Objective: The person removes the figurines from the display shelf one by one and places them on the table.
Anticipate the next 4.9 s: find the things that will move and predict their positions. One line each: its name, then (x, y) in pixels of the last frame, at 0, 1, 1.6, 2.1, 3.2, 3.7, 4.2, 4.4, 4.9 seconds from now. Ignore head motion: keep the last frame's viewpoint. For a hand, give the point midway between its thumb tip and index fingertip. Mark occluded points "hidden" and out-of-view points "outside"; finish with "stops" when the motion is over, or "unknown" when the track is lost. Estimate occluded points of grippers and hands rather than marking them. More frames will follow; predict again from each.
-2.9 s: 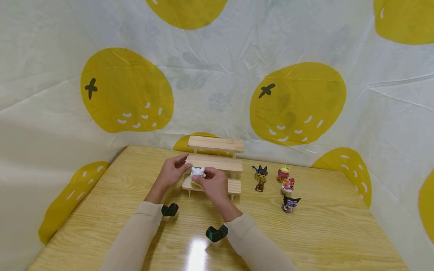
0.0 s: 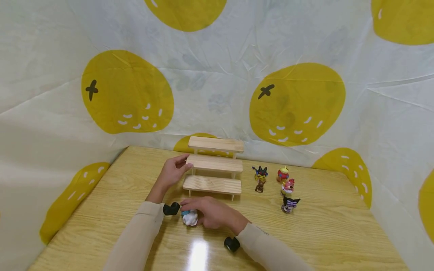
white cat figurine with yellow and blue body: (190, 218) (193, 210) (206, 198) (220, 196) (239, 196) (246, 197) (254, 197) (255, 196) (258, 195)
right hand: (191, 218) (193, 214) (208, 199) (222, 197) (244, 197) (250, 197) (258, 196) (260, 196) (261, 195)

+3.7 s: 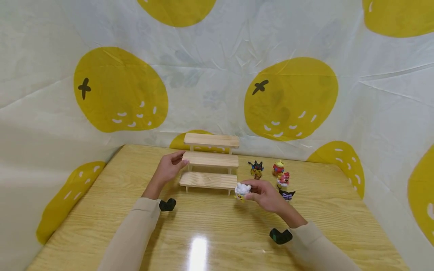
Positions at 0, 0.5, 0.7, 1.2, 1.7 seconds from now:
white cat figurine with yellow and blue body: (242, 191) (250, 191) (251, 191) stops
right hand: (246, 191) (254, 191) (256, 190) stops

